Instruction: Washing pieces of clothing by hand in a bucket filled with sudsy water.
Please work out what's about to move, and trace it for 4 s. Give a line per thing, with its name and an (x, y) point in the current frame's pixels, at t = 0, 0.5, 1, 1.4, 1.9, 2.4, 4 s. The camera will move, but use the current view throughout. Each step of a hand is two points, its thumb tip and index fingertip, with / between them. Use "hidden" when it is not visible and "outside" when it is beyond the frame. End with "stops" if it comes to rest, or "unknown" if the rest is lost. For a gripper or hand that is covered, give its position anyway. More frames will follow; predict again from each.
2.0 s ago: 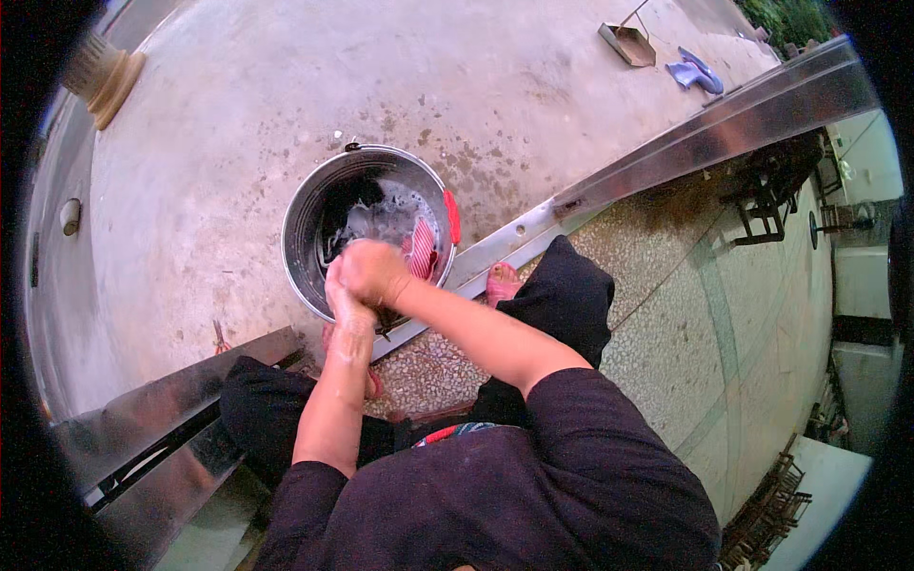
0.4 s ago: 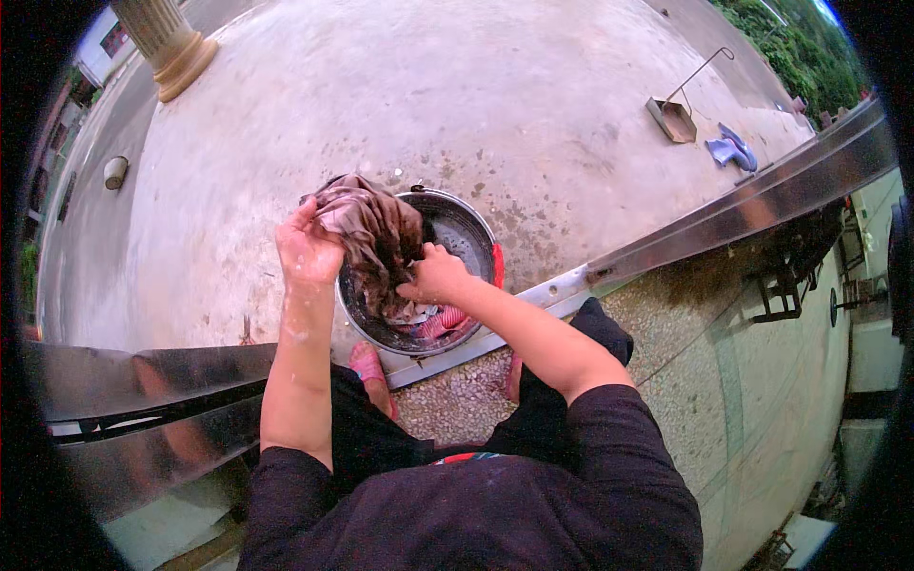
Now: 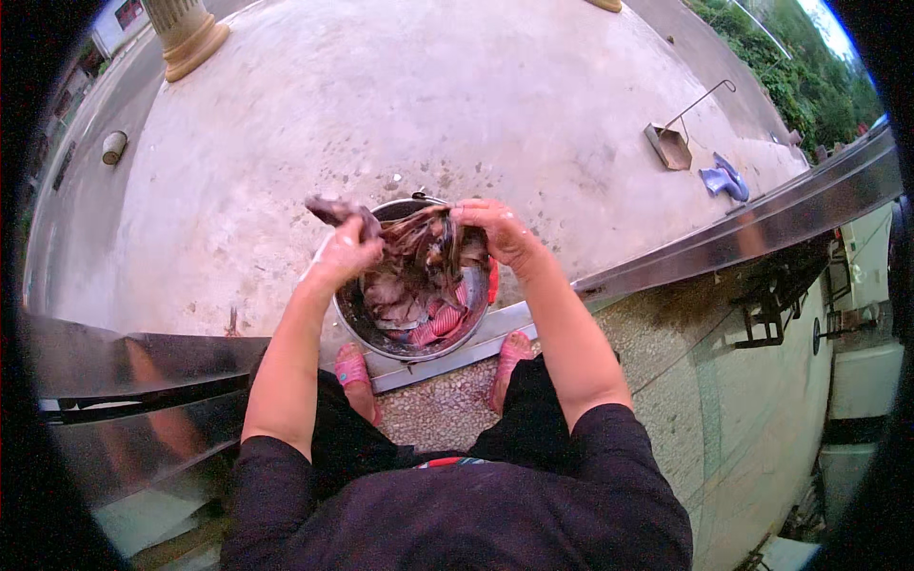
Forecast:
brown patterned garment: (411, 254) (423, 251) (434, 240) (426, 242) (453, 248) (432, 253) (422, 246)
left hand: (371, 245)/(361, 232) (373, 221)/(388, 220) (212, 213)/(223, 195) (379, 197)/(414, 199) (437, 243)/(440, 235) (431, 231)/(423, 217) (400, 218)/(413, 218)
right hand: (452, 218)/(440, 223) (500, 188)/(489, 193) (645, 209)/(650, 199) (445, 230)/(441, 207) (461, 210)/(444, 215) (468, 198)/(456, 196) (436, 214)/(425, 213)

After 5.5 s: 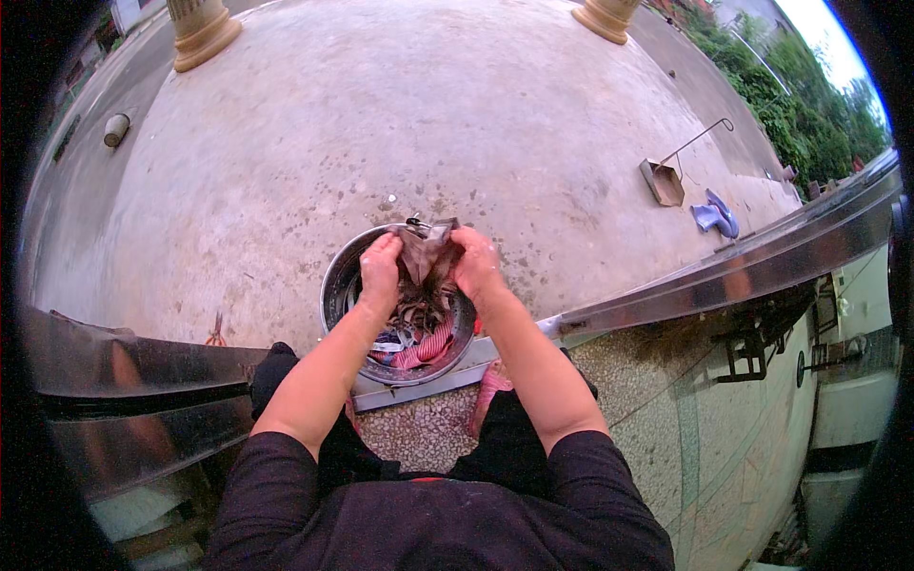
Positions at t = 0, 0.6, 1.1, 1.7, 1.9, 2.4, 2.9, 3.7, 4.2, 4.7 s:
brown patterned garment: (424, 271) (421, 275) (422, 293) (421, 288) (423, 290) (433, 277) (413, 317) (391, 238) (386, 275) (417, 333)
left hand: (398, 237)/(407, 230) (395, 251)/(413, 243) (401, 278)/(412, 265) (400, 272)/(408, 252) (401, 275)/(412, 252) (409, 251)/(429, 244) (407, 235)/(432, 237) (358, 194)/(358, 170) (350, 206)/(371, 209) (390, 251)/(411, 253)
right hand: (454, 233)/(451, 233) (502, 237)/(502, 240) (529, 408)/(533, 403) (531, 413)/(538, 408) (529, 408)/(537, 406) (583, 326)/(580, 329) (406, 258)/(408, 252) (370, 271)/(368, 233) (385, 286)/(376, 242) (394, 252)/(402, 268)

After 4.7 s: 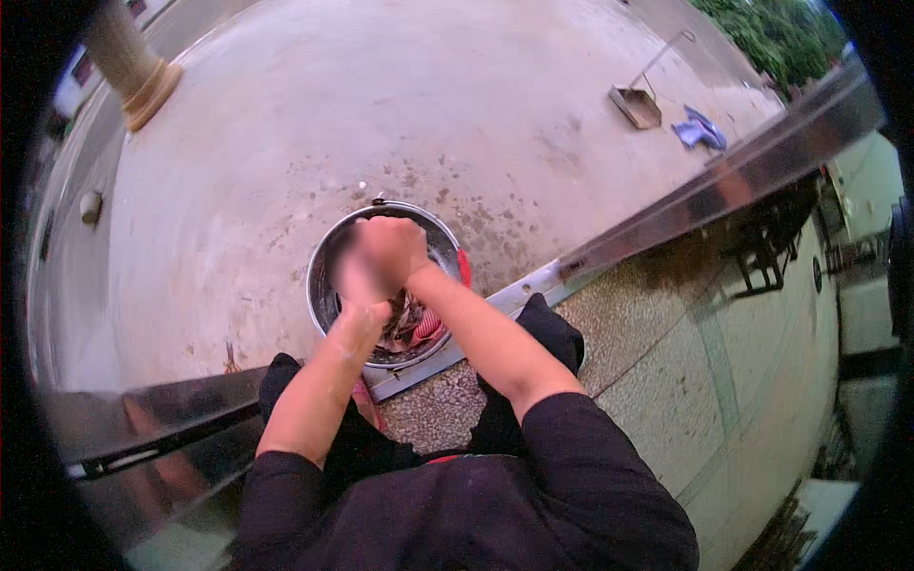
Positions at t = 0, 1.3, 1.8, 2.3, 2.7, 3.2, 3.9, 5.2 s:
brown patterned garment: (396, 314) (387, 287) (390, 293) (372, 266) (379, 298) (392, 291) stops
left hand: (350, 241)/(371, 237) (331, 267)/(341, 248) (371, 254)/(387, 249) (335, 232)/(351, 222) (344, 246)/(364, 239) (337, 243)/(350, 248) (320, 248)/(327, 251) (366, 243)/(379, 249)
right hand: (349, 240)/(363, 254) (326, 319)/(329, 309) (368, 232)/(379, 240) (386, 205)/(369, 212) (349, 252)/(359, 260) (331, 287)/(342, 289) (318, 317)/(329, 316) (365, 247)/(370, 244)

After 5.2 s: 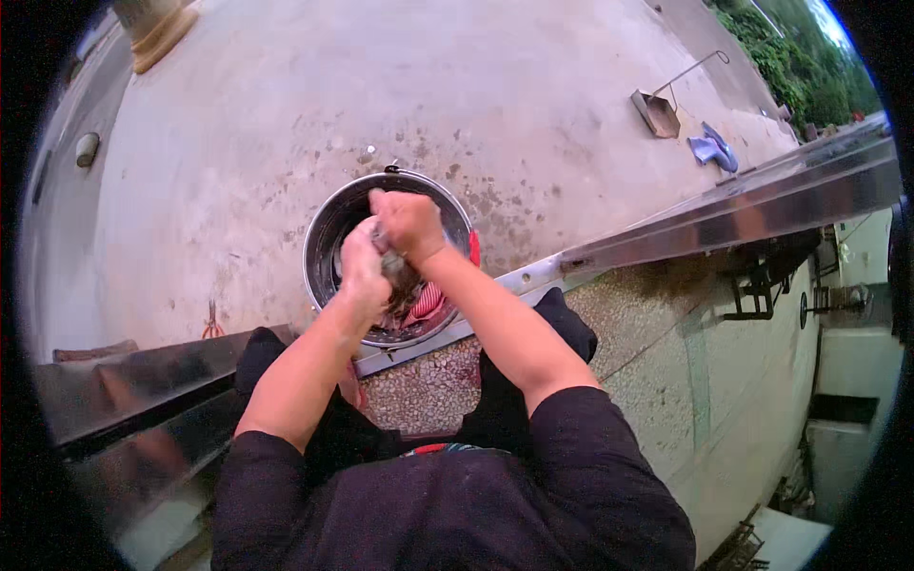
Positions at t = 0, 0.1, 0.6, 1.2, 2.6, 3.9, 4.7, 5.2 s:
brown patterned garment: (396, 274) (394, 265) (392, 275) (370, 213) (375, 274) (385, 254) (386, 264) (361, 225)
left hand: (372, 211)/(385, 220) (325, 218)/(341, 224) (358, 211)/(382, 215) (289, 180)/(299, 170) (343, 214)/(361, 215) (312, 239)/(328, 236) (394, 251)/(381, 237) (296, 216)/(308, 199)
right hand: (372, 217)/(377, 214) (314, 268)/(330, 268) (353, 210)/(363, 219) (393, 190)/(388, 193) (354, 215)/(364, 221) (311, 288)/(316, 278) (372, 202)/(375, 209) (385, 204)/(374, 193)

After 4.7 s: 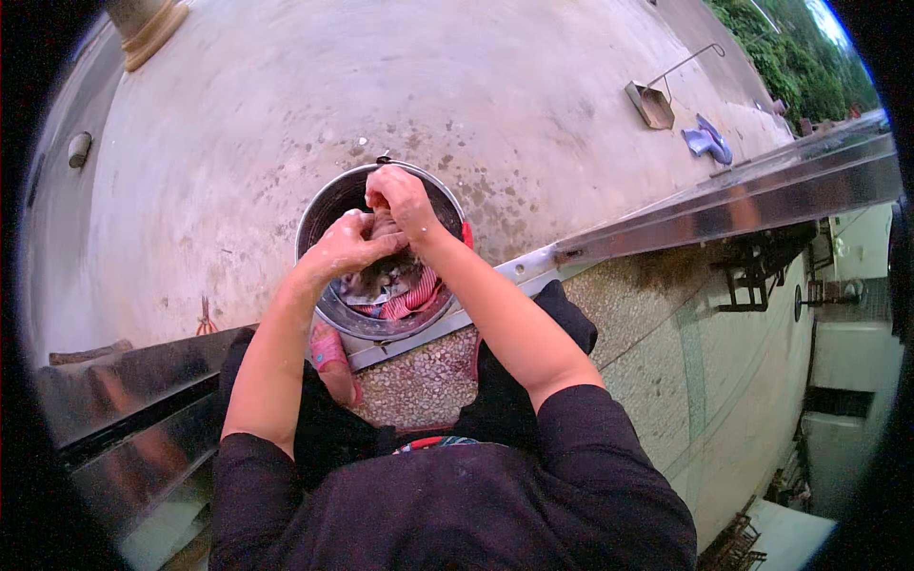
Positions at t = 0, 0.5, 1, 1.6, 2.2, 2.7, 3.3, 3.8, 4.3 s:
brown patterned garment: (386, 254) (361, 215) (373, 277) (366, 279) (383, 275) (387, 290) (384, 259) (370, 263) (351, 204)
left hand: (393, 242)/(381, 227) (296, 206)/(308, 190) (341, 205)/(357, 204) (338, 221)/(353, 216) (331, 215)/(339, 214) (343, 225)/(352, 226) (324, 229)/(331, 230) (331, 190)/(338, 198) (315, 186)/(333, 168)
right hand: (372, 192)/(375, 199) (385, 195)/(374, 183) (343, 221)/(356, 219) (339, 236)/(353, 223) (346, 225)/(343, 203) (342, 231)/(352, 217) (312, 261)/(319, 241) (360, 221)/(359, 223) (378, 233)/(377, 215)

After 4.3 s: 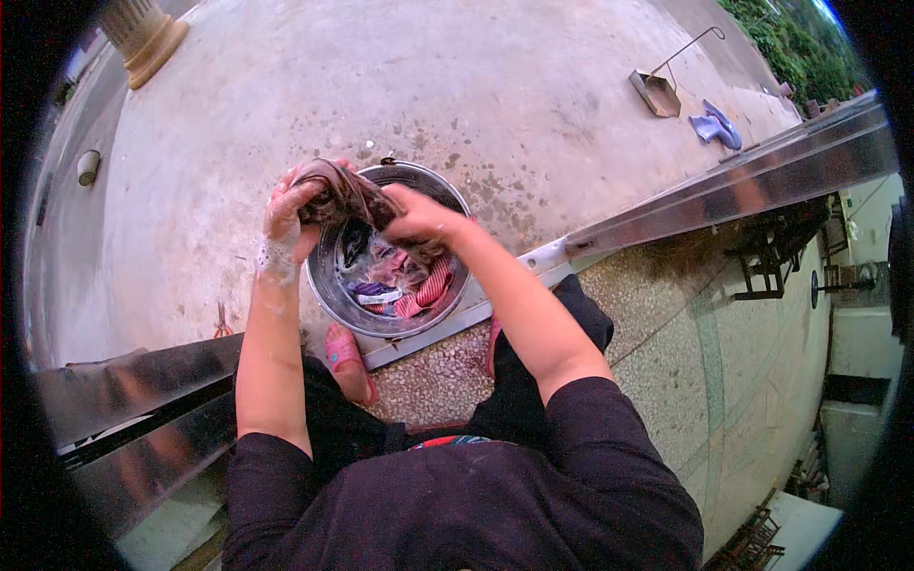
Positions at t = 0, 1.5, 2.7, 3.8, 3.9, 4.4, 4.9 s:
brown patterned garment: (354, 203) (387, 263) (375, 252) (389, 250) (387, 250) (365, 247) (356, 234)
left hand: (317, 187)/(334, 168) (362, 210)/(370, 209) (346, 200)/(361, 195) (350, 201)/(363, 203) (359, 197)/(373, 198) (379, 232)/(381, 225) (289, 194)/(296, 199)
right hand: (383, 231)/(382, 213) (367, 201)/(376, 199) (374, 186)/(386, 179) (360, 215)/(367, 217) (372, 203)/(379, 211) (307, 303)/(312, 291) (386, 233)/(388, 225)

